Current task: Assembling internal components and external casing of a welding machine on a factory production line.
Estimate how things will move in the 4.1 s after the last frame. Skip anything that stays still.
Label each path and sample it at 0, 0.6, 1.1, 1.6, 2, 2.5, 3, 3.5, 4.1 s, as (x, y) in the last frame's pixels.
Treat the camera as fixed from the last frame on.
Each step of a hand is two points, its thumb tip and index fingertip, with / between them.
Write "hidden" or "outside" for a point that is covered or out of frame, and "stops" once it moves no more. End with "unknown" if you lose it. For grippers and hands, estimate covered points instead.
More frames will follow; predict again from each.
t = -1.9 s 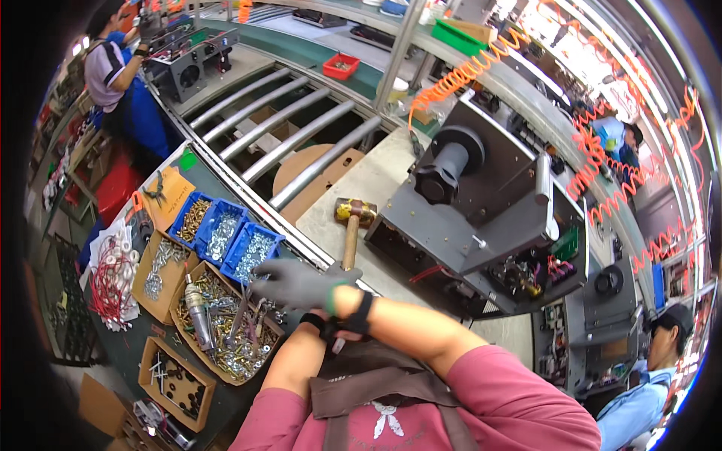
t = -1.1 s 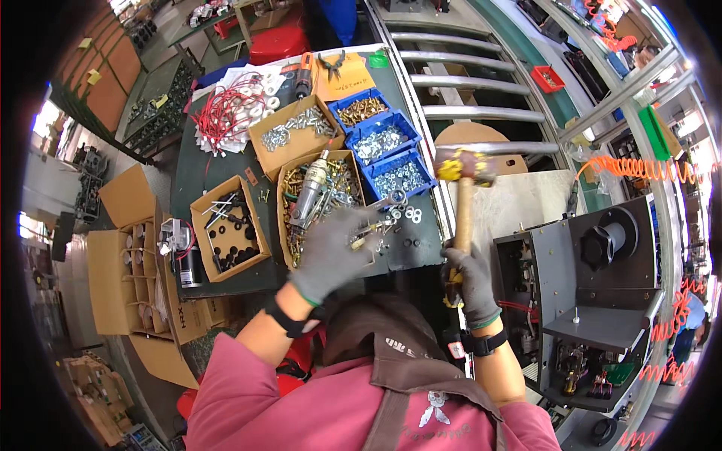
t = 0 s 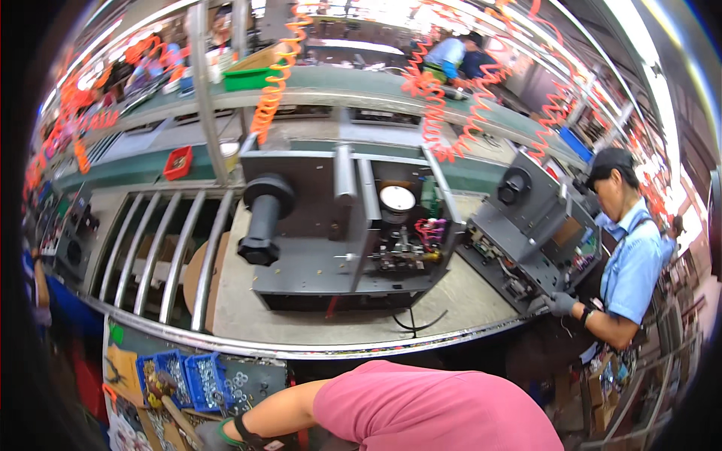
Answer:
welding machine with red-knob control panel: (344, 231) (344, 231) (344, 231) (344, 231) (344, 231) (344, 231) (344, 226) (358, 260) (344, 235)
black pneumatic ratchet wrench: (272, 201) (272, 201) (272, 201) (272, 201) (272, 201) (272, 201) (272, 201) (272, 201) (282, 213)
right hand: (200, 449)/(206, 447) (424, 310)/(419, 312) (453, 278)/(448, 278) (438, 275)/(436, 271) (430, 247)/(431, 241) (494, 207)/(493, 196) (442, 212)/(436, 170) (444, 213)/(437, 180) (442, 207)/(449, 191)

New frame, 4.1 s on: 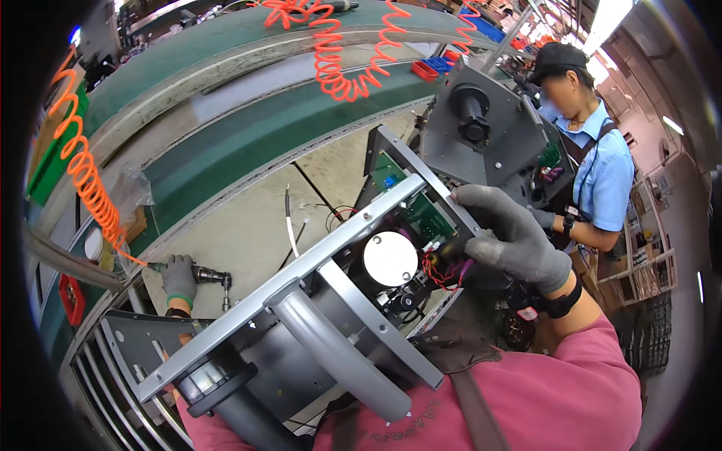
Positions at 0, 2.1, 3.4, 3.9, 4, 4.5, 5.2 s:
welding machine with red-knob control panel: (316, 304) (373, 231) (373, 231) (373, 231) (373, 231) (356, 260) (294, 286)
black pneumatic ratchet wrench: (199, 274) (196, 35) hidden hidden hidden hidden hidden
silver pneumatic screwdriver with coiled hose: hidden hidden hidden hidden hidden (490, 131) outside
left hand: (189, 278)/(188, 261) (172, 64)/(169, 42) unknown
right hand: (474, 249)/(457, 200) (549, 179)/(544, 171) (472, 128)/(472, 128) (462, 159)/(465, 158) (458, 167)/(457, 165) (462, 112)/(465, 115) outside

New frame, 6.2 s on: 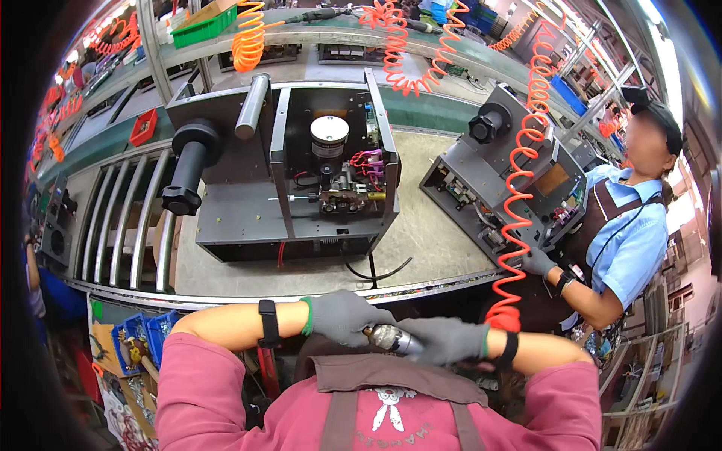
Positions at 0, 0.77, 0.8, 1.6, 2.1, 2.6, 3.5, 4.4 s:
silver pneumatic screwdriver with coiled hose: (395, 339) (395, 310) (395, 308) (385, 298) (379, 301) (378, 299) (375, 306) (354, 299)
left hand: (364, 344)/(394, 323) (390, 239)/(403, 254) (391, 238)/(405, 252) (373, 229)/(381, 231) (371, 225)/(381, 230) (370, 222)/(383, 228) (358, 227)/(373, 233) (336, 224)/(351, 230)
right hand: (403, 364)/(399, 332) (406, 300)/(381, 316) (403, 301)/(380, 318) (380, 291)/(371, 307) (379, 290)/(363, 304) (375, 290)/(361, 304) (376, 297)/(362, 315) (356, 293)/(343, 310)

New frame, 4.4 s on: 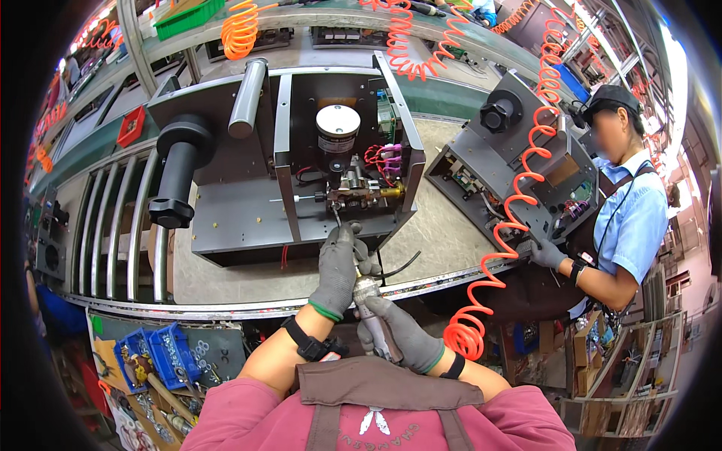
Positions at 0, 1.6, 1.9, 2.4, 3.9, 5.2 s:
silver pneumatic screwdriver with coiled hose: (369, 304) (360, 301) (357, 303) (354, 301) (406, 293) (392, 292)
left hand: (345, 224)/(361, 229) (339, 208)/(348, 213) (342, 216)/(354, 219) (340, 216)/(354, 220) (383, 221)/(389, 219) (365, 241)/(366, 239)
right hand: (371, 299)/(358, 317) (364, 299)/(349, 317) (357, 302)/(343, 316) (362, 297)/(344, 317) (407, 294)/(398, 308) (403, 285)/(381, 310)

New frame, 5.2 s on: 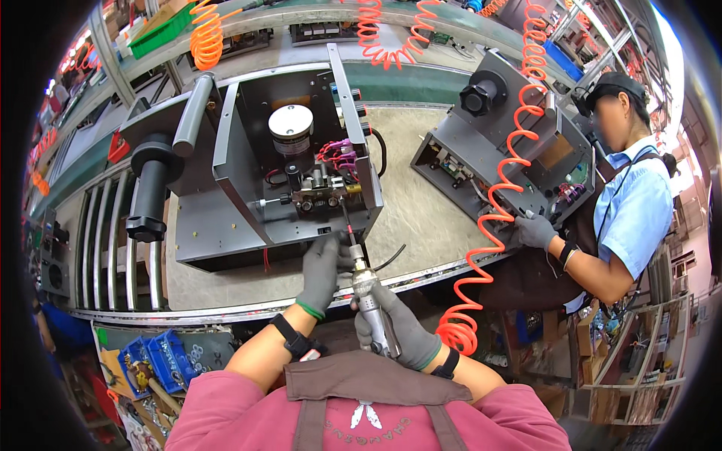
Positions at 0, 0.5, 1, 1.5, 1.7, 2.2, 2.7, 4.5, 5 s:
welding machine with red-knob control panel: (265, 175) (265, 175) (267, 171) (222, 183) (174, 197) (110, 226) (74, 243) hidden (69, 244)
open gray welder chassis without front panel: (508, 152) (508, 152) (508, 152) (508, 152) (508, 152) (508, 152) (508, 152) (437, 146) (417, 145)
silver pneumatic screwdriver with coiled hose: (367, 293) (417, 293) (389, 204) (336, 215) (252, 227) (342, 277) (341, 296) hidden hidden
beige conveyor pallet board: (248, 288) (248, 288) (248, 288) (261, 286) (224, 287) (165, 285) (113, 295) hidden (115, 281)
beige conveyor pallet board: (429, 214) (429, 214) (429, 214) (429, 214) (429, 214) (429, 214) (429, 214) (347, 193) (301, 208)
left hand: (342, 240)/(346, 237) (357, 287)/(355, 280) (203, 257)/(215, 258) (169, 256)/(173, 268) (135, 258)/(142, 271) (103, 274)/(97, 280) (126, 244)/(113, 250) (409, 175)/(405, 178) (363, 175)/(360, 177)
right hand: (377, 285)/(357, 312) (422, 311)/(421, 291) (385, 231)/(379, 217) (321, 241)/(311, 215) (252, 252)/(244, 230) (344, 298)/(335, 283) (338, 318)/(337, 302) unknown

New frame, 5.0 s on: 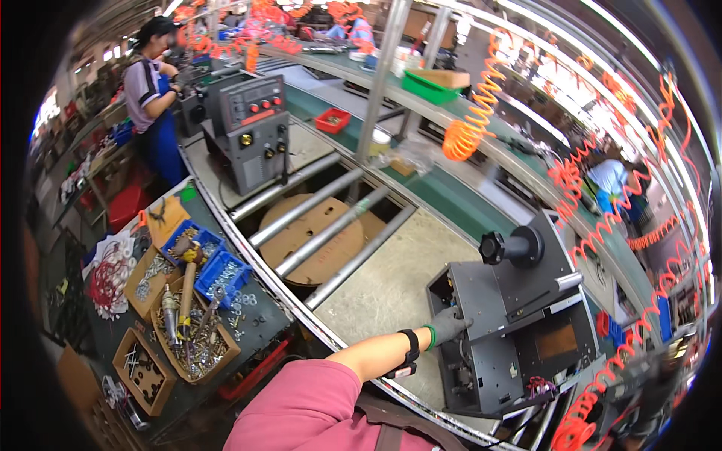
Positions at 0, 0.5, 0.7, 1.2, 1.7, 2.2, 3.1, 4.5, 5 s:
welding machine with red-knob control panel: (246, 130) (246, 130) (245, 127) (258, 125) (266, 123) (265, 122) (275, 125) (283, 157) (281, 148)
open gray welder chassis without front panel: (513, 327) (511, 306) (511, 306) (511, 306) (511, 306) (511, 306) (511, 306) (511, 306) hidden
silver pneumatic screwdriver with coiled hose: hidden (584, 303) (565, 260) (494, 153) (394, 168) (371, 255) (381, 284) hidden hidden
left hand: (473, 318)/(468, 317) (404, 252)/(400, 248) (266, 147)/(240, 135) (268, 138)/(251, 141) (309, 138)/(297, 139) (304, 139)/(295, 141) (300, 160)/(296, 160) (288, 209)/(280, 203) (286, 176)/(281, 179)
right hand: (642, 387)/(658, 369) (578, 323)/(585, 294) (562, 276)/(560, 239) (489, 177)/(485, 152) (395, 187)/(391, 166) (360, 264)/(375, 259) (369, 291)/(388, 289) (353, 207)/(362, 200) (346, 149)/(349, 150)

